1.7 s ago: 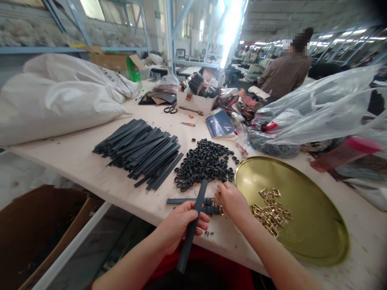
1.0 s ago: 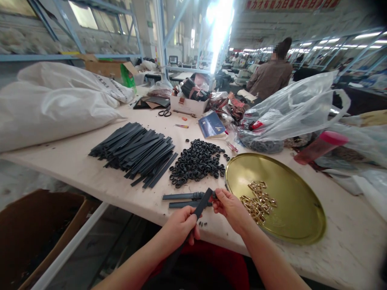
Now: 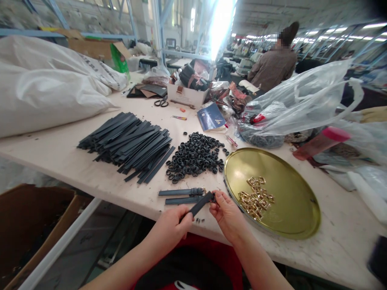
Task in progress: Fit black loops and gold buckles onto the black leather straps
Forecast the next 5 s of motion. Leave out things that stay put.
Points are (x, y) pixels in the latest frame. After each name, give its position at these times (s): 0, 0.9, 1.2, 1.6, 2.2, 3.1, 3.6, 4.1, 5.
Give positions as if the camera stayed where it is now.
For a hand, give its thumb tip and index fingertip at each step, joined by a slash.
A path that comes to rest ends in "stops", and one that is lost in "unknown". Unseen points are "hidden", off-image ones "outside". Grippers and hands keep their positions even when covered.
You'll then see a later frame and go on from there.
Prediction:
black leather strap: (187, 217) (191, 235) (185, 222) (185, 221) (185, 210) (190, 219) (190, 221) (182, 213) (185, 215)
black loop: (212, 197) (197, 220) (192, 228) (190, 209) hidden hidden hidden hidden hidden
gold buckle: hidden hidden hidden hidden hidden hidden (239, 178) (205, 206) (206, 201)
left hand: (193, 214)/(192, 225) (187, 236)/(184, 240) (181, 222)/(180, 224) (192, 214)/(189, 216) (194, 207)/(191, 215) (198, 216)/(192, 226) (200, 220)/(195, 228) (201, 200)/(197, 207) (195, 212)/(196, 221)
right hand: (216, 193)/(213, 194) (199, 238)/(196, 235) (199, 234)/(197, 233) (192, 207)/(193, 209) (211, 185)/(211, 191) (244, 184)/(245, 184) (239, 179)/(238, 183) (207, 205)/(206, 212) (208, 202)/(208, 198)

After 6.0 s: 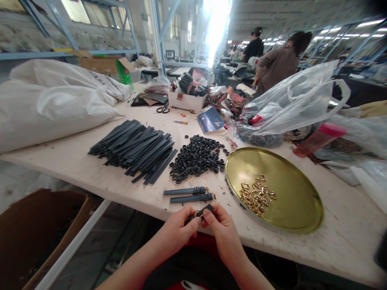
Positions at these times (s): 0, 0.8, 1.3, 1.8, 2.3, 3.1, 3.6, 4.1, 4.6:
black leather strap: (190, 219) (189, 213) (189, 184) (193, 189) (191, 214) (188, 210) (196, 220) (197, 224) (199, 222)
gold buckle: (200, 217) (197, 216) (198, 204) (198, 194) (198, 209) (204, 211) (219, 217) stops
black loop: hidden hidden hidden (210, 187) (204, 207) (202, 218) (208, 219) stops
left hand: (203, 218)/(200, 226) (205, 222)/(194, 226) (201, 196)/(199, 201) (202, 190)/(202, 198) (199, 212)/(203, 206) (200, 214)/(199, 212) (205, 225)/(204, 222) (205, 229)/(205, 224) (204, 231)/(206, 225)
right hand: (204, 211)/(204, 216) (200, 213)/(205, 216) (216, 170)/(215, 170) (212, 182)/(211, 189) (206, 203)/(204, 202) (203, 213)/(203, 220) (208, 216)/(207, 214) (209, 213)/(205, 217) (210, 213)/(208, 216)

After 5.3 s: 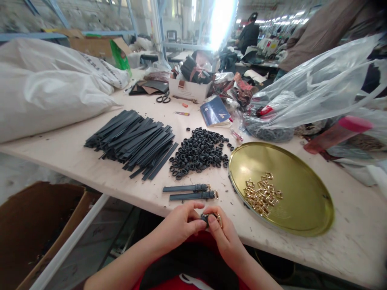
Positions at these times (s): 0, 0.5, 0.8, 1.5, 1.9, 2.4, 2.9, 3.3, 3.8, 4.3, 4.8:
black leather strap: (203, 217) (184, 188) (179, 192) stops
gold buckle: (218, 217) (208, 188) hidden hidden hidden hidden hidden hidden hidden hidden hidden
black leather strap: hidden hidden (166, 152) (182, 202) (185, 214) (185, 218) (191, 210) (191, 208) (194, 206) (202, 215) (197, 208)
black loop: hidden hidden hidden hidden hidden (224, 172) (219, 177) (216, 179) (210, 198) (205, 215) hidden
left hand: (206, 222)/(207, 209) (179, 170)/(179, 169) (162, 157)/(164, 160) (193, 196)/(191, 201) (197, 201)/(202, 194) (199, 199)/(202, 203) (197, 209)/(203, 207) (199, 200)/(200, 208) (201, 206)/(200, 217) (203, 220)/(209, 212) (208, 212)/(210, 208)
right hand: (209, 216)/(202, 214) (202, 184)/(200, 181) (202, 184)/(200, 180) (223, 164)/(225, 164) (222, 169)/(223, 170) (225, 173)/(225, 174) (221, 177)/(221, 176) (215, 181)/(218, 183) (210, 198)/(209, 195) (205, 216)/(204, 211) (226, 197)/(224, 195)

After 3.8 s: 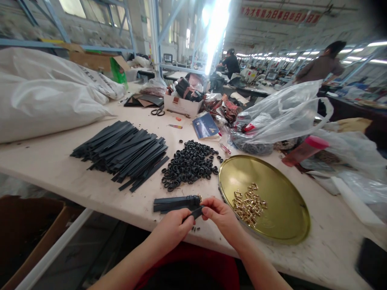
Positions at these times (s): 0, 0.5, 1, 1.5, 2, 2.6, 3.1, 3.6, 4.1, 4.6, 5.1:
black leather strap: (186, 218) (193, 228) (189, 220) (193, 210) (187, 216) (188, 230) (186, 228) (182, 237) (183, 205) (185, 210) (183, 223)
black loop: (201, 209) (197, 228) hidden hidden hidden hidden hidden hidden hidden hidden hidden
gold buckle: hidden hidden hidden (223, 193) (200, 216) (194, 220) (190, 223) (189, 233) (189, 228) (190, 224) (190, 219)
black loop: hidden hidden hidden hidden hidden hidden hidden hidden hidden (197, 203) (196, 222)
left hand: (193, 218)/(192, 230) (195, 233)/(201, 224) (199, 223)/(201, 220) (203, 209)/(204, 217) (193, 215)/(195, 226) (193, 231)/(196, 233) (195, 224)/(194, 233) (197, 239)/(186, 244) (193, 203)/(190, 210) (193, 207)/(191, 215) (191, 224)/(190, 216)
right hand: (202, 209)/(201, 207) (197, 229)/(196, 224) (217, 209)/(215, 207) (226, 195)/(226, 201) (202, 218)/(204, 210) (197, 222)/(198, 219) (200, 216)/(197, 223) (192, 227)/(197, 231) (207, 176)/(207, 180) (198, 204)/(198, 202) (205, 212)/(198, 219)

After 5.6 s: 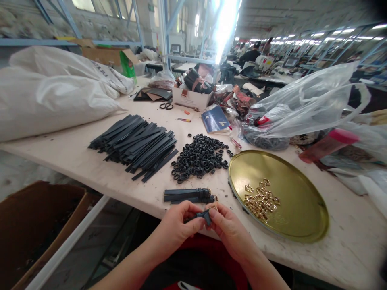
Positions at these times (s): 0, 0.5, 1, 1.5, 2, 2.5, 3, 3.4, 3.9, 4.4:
black leather strap: (195, 217) (201, 222) (202, 235) (196, 203) (185, 211) (186, 210) hidden hidden hidden hidden
gold buckle: (213, 205) (219, 220) hidden hidden hidden (214, 200) hidden hidden hidden hidden
black loop: (207, 217) (205, 221) (206, 235) hidden hidden hidden hidden hidden hidden hidden
black leather strap: hidden hidden hidden hidden (163, 161) (163, 167) (179, 223) (191, 203) (200, 216) (200, 207)
black loop: hidden hidden hidden hidden hidden hidden (216, 174) (211, 189) (205, 215) hidden
left hand: (207, 219)/(204, 218) (206, 228)/(204, 224) (204, 245)/(203, 250) (200, 207)/(198, 208) (164, 163)/(166, 165) (165, 170)/(166, 171) (194, 206)/(199, 200) (197, 199)/(197, 209) (201, 217)/(200, 227) (206, 207)/(206, 212)
right hand: (208, 211)/(212, 218) (207, 221)/(206, 220) (209, 235)/(206, 236) (204, 201)/(201, 200) (198, 196)/(197, 188) (219, 176)/(214, 172) (215, 176)/(212, 173) (213, 189)/(209, 186) (210, 215)/(206, 209) (236, 198)/(233, 196)

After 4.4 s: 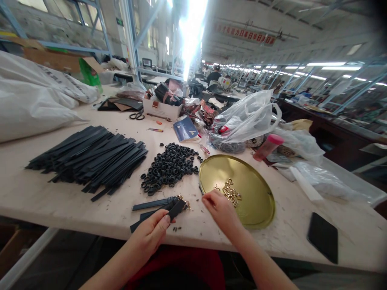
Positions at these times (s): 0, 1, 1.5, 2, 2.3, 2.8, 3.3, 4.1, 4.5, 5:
black leather strap: (167, 217) (166, 216) (164, 230) (166, 234) (166, 235) (170, 233) (165, 229) (161, 206) (162, 222) (164, 230)
gold buckle: hidden (181, 210) (177, 213) (172, 225) (171, 229) (171, 229) (173, 224) hidden hidden (168, 225)
black loop: hidden hidden hidden hidden hidden hidden hidden (186, 184) (178, 211) (174, 221)
left hand: (173, 216)/(175, 222) (175, 211)/(178, 216) (167, 230)/(172, 237) (174, 234)/(177, 233) (175, 231)/(175, 239) (177, 233)/(172, 240) (179, 231)/(173, 228) (169, 200)/(168, 210) (171, 216)/(170, 229) (170, 228)/(177, 225)
right hand: (203, 202)/(202, 201) (180, 214)/(178, 214) (182, 212)/(180, 210) (174, 226)/(173, 220) (179, 223)/(178, 228) (181, 226)/(178, 229) (178, 224)/(177, 233) (187, 182)/(186, 187) (179, 202)/(175, 213) (175, 217)/(173, 218)

